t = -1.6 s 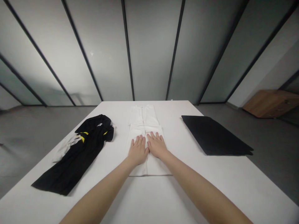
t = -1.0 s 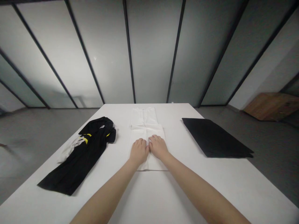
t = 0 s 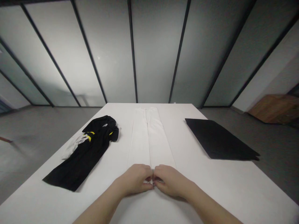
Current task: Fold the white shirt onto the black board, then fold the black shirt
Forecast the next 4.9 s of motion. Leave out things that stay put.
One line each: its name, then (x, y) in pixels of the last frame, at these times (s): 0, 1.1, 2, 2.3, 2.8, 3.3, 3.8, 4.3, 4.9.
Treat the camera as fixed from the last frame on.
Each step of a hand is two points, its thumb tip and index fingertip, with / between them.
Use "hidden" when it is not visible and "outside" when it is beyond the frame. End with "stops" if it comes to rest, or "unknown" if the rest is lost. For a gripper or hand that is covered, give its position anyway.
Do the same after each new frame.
white shirt: (149, 141) (149, 138) (148, 139) (148, 139) (148, 146) (147, 148) (148, 156) stops
left hand: (151, 187)/(151, 183) (145, 170)/(145, 174) (152, 184)/(149, 184) (148, 181)/(148, 180) (147, 199)/(146, 199) (142, 174)/(143, 169) (145, 175)/(144, 177) (143, 165)/(144, 160) (141, 164)/(144, 160)
right hand: (157, 184)/(155, 185) (157, 172)/(156, 176) (159, 180)/(159, 182) (158, 180)/(161, 183) (158, 204)/(154, 203) (161, 177)/(156, 171) (156, 174)/(154, 175) (159, 166)/(155, 157) (159, 165)/(156, 157)

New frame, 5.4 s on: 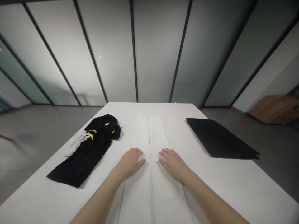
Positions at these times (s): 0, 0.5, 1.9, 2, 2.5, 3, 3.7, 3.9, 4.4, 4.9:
white shirt: (150, 157) (150, 166) (155, 199) (155, 199) (155, 197) (155, 197) (154, 190) (154, 189) (154, 190) (154, 186)
left hand: (144, 161)/(143, 155) (142, 155)/(142, 152) (136, 153)/(137, 152) (135, 154)/(136, 152) (136, 152)/(135, 148) (137, 148)/(136, 154) (131, 138)/(136, 145) (131, 139)/(131, 148) (138, 149)/(137, 150) unknown
right hand: (160, 159)/(159, 155) (161, 155)/(159, 156) (166, 156)/(165, 158) (166, 157)/(164, 159) (175, 153)/(175, 149) (175, 153)/(177, 159) (180, 141)/(170, 146) (176, 142)/(170, 149) (172, 151)/(171, 149) (170, 148)/(168, 150)

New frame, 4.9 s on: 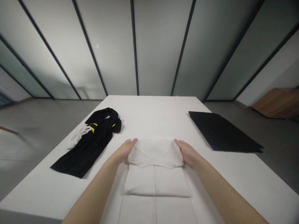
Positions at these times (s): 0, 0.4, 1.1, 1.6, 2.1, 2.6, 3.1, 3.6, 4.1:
white shirt: (156, 177) (156, 169) (153, 161) (159, 147) (160, 148) (155, 140) (156, 145) (155, 143) (154, 137)
right hand: (172, 141)/(170, 143) (174, 139)/(171, 138) (169, 138)/(164, 139) (171, 132)/(171, 127) (175, 145)/(171, 143) (172, 143)/(170, 136) (174, 144)/(171, 145) (169, 146)/(167, 145) (170, 143)/(176, 137)

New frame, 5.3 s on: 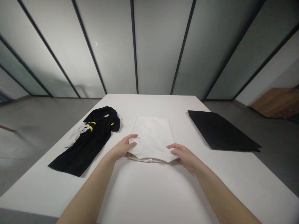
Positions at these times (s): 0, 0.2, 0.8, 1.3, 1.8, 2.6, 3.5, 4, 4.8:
left hand: (139, 144)/(138, 137) (138, 145)/(138, 141) (139, 148)/(137, 141) (134, 143)/(129, 136) (136, 141)/(133, 138) (140, 142)/(137, 140) (141, 156)/(140, 153) (140, 162)/(142, 160) (149, 163)/(152, 150)
right hand: (170, 152)/(167, 148) (170, 154)/(167, 151) (170, 152)/(169, 144) (171, 149)/(174, 140) (173, 149)/(172, 141) (173, 148)/(170, 142) (173, 152)/(168, 149) (168, 163)/(163, 159) (162, 162)/(155, 153)

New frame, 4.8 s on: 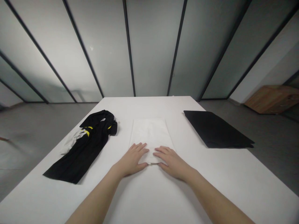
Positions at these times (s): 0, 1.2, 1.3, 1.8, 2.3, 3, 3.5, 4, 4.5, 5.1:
white shirt: (150, 140) (150, 141) (150, 142) (150, 141) (150, 136) (151, 154) (152, 165) (153, 163) (154, 177) (154, 178)
left hand: (147, 166)/(150, 152) (128, 165)/(129, 163) (131, 166)/(130, 163) (142, 164)/(145, 160) (140, 153)/(144, 151) (138, 173)/(136, 174) (150, 157)/(151, 147) (139, 147)/(137, 139) (148, 155)/(146, 155) (146, 151)/(143, 141)
right hand: (159, 164)/(152, 155) (179, 164)/(174, 162) (175, 164)/(174, 162) (164, 167)/(155, 159) (159, 157)/(156, 151) (168, 171)/(168, 172) (154, 158)/(152, 150) (167, 146)/(168, 138) (155, 162)/(156, 161) (159, 151)/(159, 142)

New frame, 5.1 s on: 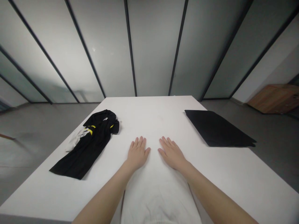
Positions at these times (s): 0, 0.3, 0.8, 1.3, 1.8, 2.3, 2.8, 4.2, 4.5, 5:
left hand: (147, 149)/(145, 140) (140, 144)/(138, 136) (132, 141)/(132, 135) (131, 141)/(136, 140) (132, 138)/(133, 138) (134, 141)/(132, 137) (138, 141)/(136, 138) (146, 146)/(144, 138) (147, 148)/(145, 142) (150, 151)/(148, 141)
right hand: (160, 149)/(160, 140) (167, 145)/(163, 137) (170, 143)/(168, 137) (171, 141)/(171, 140) (173, 141)/(172, 135) (171, 143)/(171, 140) (172, 145)/(169, 136) (160, 149)/(158, 140) (162, 145)/(163, 148) (156, 152)/(156, 142)

